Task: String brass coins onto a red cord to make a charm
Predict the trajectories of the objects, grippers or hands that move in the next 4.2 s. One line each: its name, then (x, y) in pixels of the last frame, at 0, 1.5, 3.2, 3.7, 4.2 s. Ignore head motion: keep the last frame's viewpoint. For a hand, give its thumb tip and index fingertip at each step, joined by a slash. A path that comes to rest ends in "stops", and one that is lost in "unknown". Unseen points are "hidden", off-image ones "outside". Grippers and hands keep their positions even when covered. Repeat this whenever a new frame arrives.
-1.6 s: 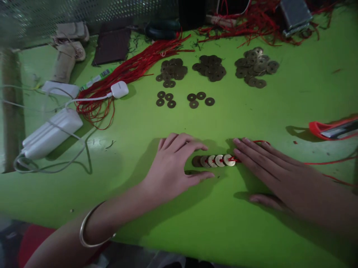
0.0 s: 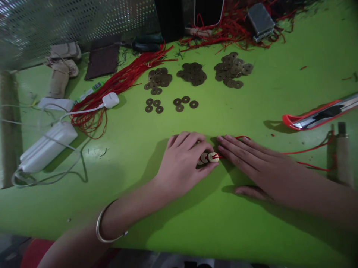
left hand: (215, 162)/(209, 151) (212, 167)/(204, 148) (196, 166)/(193, 151) (194, 165)/(192, 154) (203, 168)/(200, 150)
right hand: (230, 187)/(219, 148) (266, 163)/(248, 159) unknown

